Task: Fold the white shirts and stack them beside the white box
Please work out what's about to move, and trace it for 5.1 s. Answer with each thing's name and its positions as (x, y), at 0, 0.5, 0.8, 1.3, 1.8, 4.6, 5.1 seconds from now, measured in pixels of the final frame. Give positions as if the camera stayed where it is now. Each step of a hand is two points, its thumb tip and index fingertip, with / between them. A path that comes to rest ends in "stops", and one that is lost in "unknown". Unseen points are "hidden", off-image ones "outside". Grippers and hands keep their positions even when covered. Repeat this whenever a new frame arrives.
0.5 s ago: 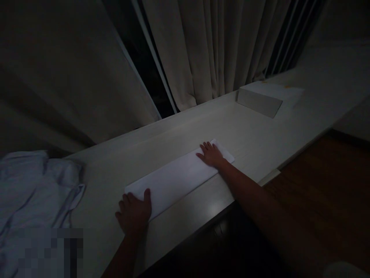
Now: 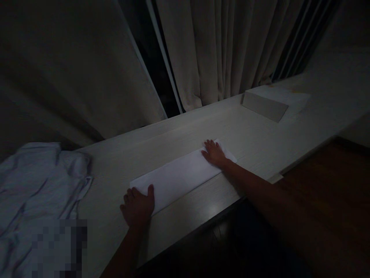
folded white shirt: (181, 176) (181, 176) (181, 176) (181, 176) (181, 176) (179, 187) (180, 185)
left hand: (151, 189)/(135, 189) (151, 190)/(133, 188) (152, 204)/(143, 191) (145, 229)/(135, 216) (149, 201)/(144, 189) (116, 207)/(121, 205) unknown
right hand: (199, 155)/(202, 146) (220, 162)/(221, 152) (223, 164)/(224, 154) (227, 171)/(227, 159) (226, 172)/(226, 160) (221, 155)/(222, 158) (231, 168)/(229, 161)

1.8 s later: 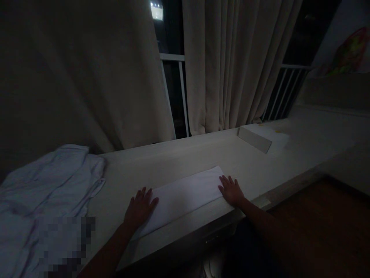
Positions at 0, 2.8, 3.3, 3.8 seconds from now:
left hand: (154, 203)/(150, 193) (128, 203)/(130, 205) unknown
right hand: (219, 187)/(220, 178) (216, 172)/(217, 175) (223, 183)/(222, 178) (226, 191)/(226, 186)

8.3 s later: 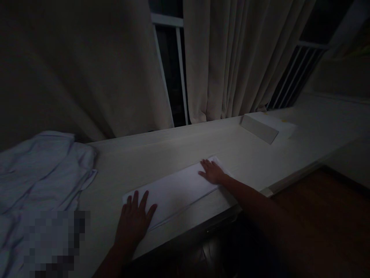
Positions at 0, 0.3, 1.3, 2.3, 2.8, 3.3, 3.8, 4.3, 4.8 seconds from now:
left hand: (154, 209)/(148, 194) (155, 209)/(147, 193) (195, 179)/(184, 170) (152, 196)/(128, 196) (152, 196)/(127, 197) (152, 196)/(128, 195) (165, 187)/(157, 178) (155, 190)/(135, 188) (147, 197)/(130, 192)
right hand: (199, 174)/(200, 163) (206, 167)/(208, 158) (209, 170)/(212, 161) (209, 171)/(212, 161) (163, 202)/(167, 182) (202, 172)/(205, 162) (211, 169)/(214, 159) stops

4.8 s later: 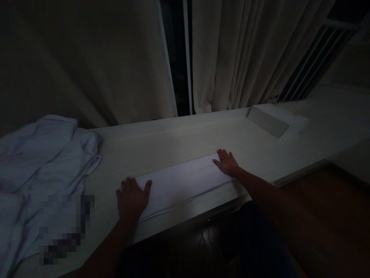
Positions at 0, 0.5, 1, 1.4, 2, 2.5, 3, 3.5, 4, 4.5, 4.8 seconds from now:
left hand: (149, 184)/(133, 179) (164, 201)/(160, 184) (162, 203)/(158, 186) (162, 204)/(157, 185) (162, 204)/(158, 184) (163, 200)/(158, 182) (162, 197)/(158, 180) (157, 186)/(140, 177) stops
right hand: (214, 161)/(218, 151) (213, 160)/(217, 150) (194, 167)/(197, 153) (170, 199)/(171, 179) (215, 170)/(217, 157) unknown

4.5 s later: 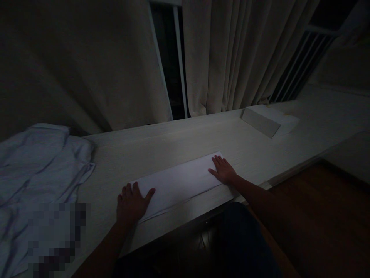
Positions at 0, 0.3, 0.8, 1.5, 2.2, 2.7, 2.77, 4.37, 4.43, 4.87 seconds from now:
folded white shirt: (179, 184) (179, 184) (179, 184) (179, 184) (179, 184) (179, 184) (179, 184) hidden hidden (161, 192)
left hand: (153, 191)/(135, 183) (152, 191)/(135, 183) (148, 194)/(135, 183) (153, 191)/(134, 183) (151, 189)/(135, 179) (143, 193)/(131, 183) (141, 195)/(130, 185) (190, 190)/(184, 174) (190, 190)/(184, 174) (179, 173)/(178, 168)

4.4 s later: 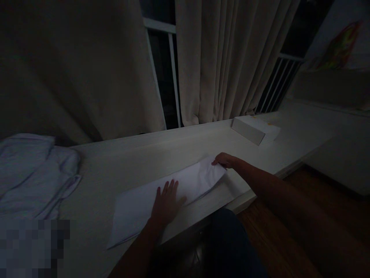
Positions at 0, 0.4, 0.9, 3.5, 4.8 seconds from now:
folded white shirt: hidden (161, 197) (162, 195) (168, 203) hidden
left hand: (184, 199)/(178, 183) (174, 181)/(172, 176) (178, 181)/(176, 173) (145, 204)/(140, 202) (169, 210)/(162, 192)

